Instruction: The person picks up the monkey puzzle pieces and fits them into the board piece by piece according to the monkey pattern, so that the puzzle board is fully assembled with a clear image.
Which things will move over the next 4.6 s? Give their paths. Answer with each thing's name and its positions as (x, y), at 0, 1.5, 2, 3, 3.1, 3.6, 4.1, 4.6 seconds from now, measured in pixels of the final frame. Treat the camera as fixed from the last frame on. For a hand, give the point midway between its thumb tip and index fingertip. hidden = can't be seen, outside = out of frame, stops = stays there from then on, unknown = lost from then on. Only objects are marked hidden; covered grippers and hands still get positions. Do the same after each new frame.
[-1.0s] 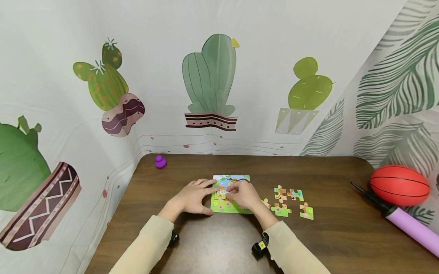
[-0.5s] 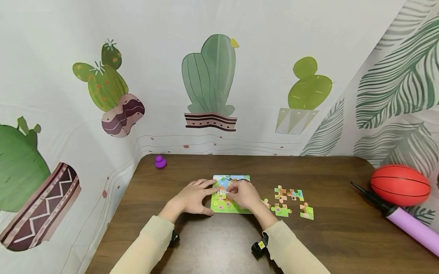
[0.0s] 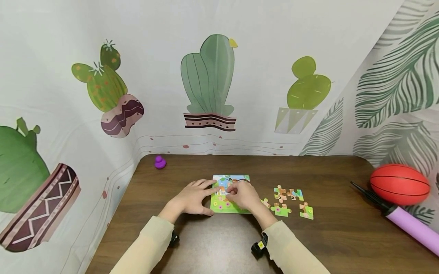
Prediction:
right hand: (227, 195) (227, 194) (227, 193) (281, 195) stops

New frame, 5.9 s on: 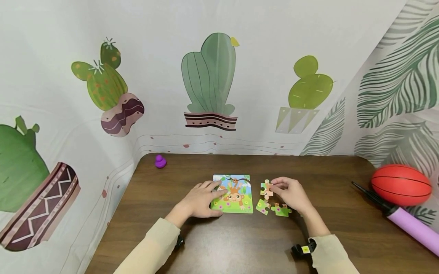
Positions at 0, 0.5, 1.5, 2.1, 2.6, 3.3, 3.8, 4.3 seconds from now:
puzzle piece with monkey body: (267, 190) (241, 194) (233, 193) stops
right hand: (271, 186) (246, 190) (235, 189) (236, 190) (235, 197) (235, 197) (254, 193) (291, 191)

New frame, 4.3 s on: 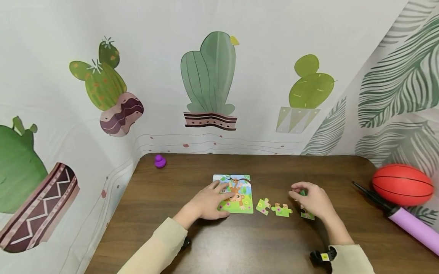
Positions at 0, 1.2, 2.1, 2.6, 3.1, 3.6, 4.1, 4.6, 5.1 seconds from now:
puzzle piece with blue sky and trees: (299, 194) (297, 195) (297, 197) (298, 197) (300, 195) (298, 196) (286, 192) (259, 192) (245, 192)
right hand: (291, 191) (303, 196) (301, 196) (302, 197) (304, 195) (304, 194) (291, 190) (264, 190) (251, 191)

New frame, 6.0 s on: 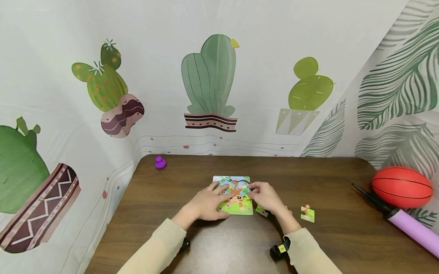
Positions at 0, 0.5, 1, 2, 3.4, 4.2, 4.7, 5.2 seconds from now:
left hand: (234, 204) (233, 204) (233, 205) (238, 204) (231, 203) (227, 203) (224, 204) (222, 205)
right hand: (248, 192) (247, 190) (245, 194) (247, 195) (265, 208) stops

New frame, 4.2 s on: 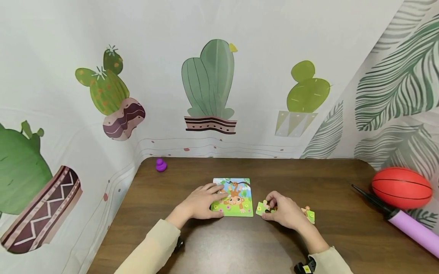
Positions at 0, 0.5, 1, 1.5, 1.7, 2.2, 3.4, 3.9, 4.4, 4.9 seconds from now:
green corner puzzle piece with flowers: (263, 209) (262, 208) (259, 207) (260, 205) (259, 202) (247, 201) (219, 206) stops
left hand: (227, 205) (224, 206) (222, 207) (220, 208) stops
right hand: (265, 210) (265, 208) (264, 207) (264, 204) (264, 201) (251, 199) (224, 205) (223, 207) (224, 216) (223, 214)

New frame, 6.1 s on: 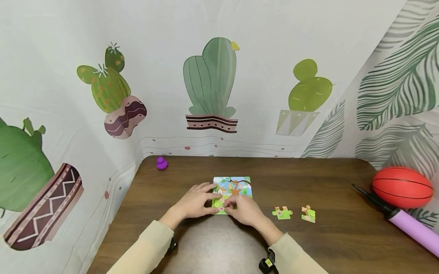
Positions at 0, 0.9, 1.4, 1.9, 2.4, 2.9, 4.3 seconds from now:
left hand: (221, 204) (221, 204) (224, 202) (227, 200) stops
right hand: (225, 210) (256, 202) (278, 210) (281, 213) (286, 215) (286, 215) (288, 210)

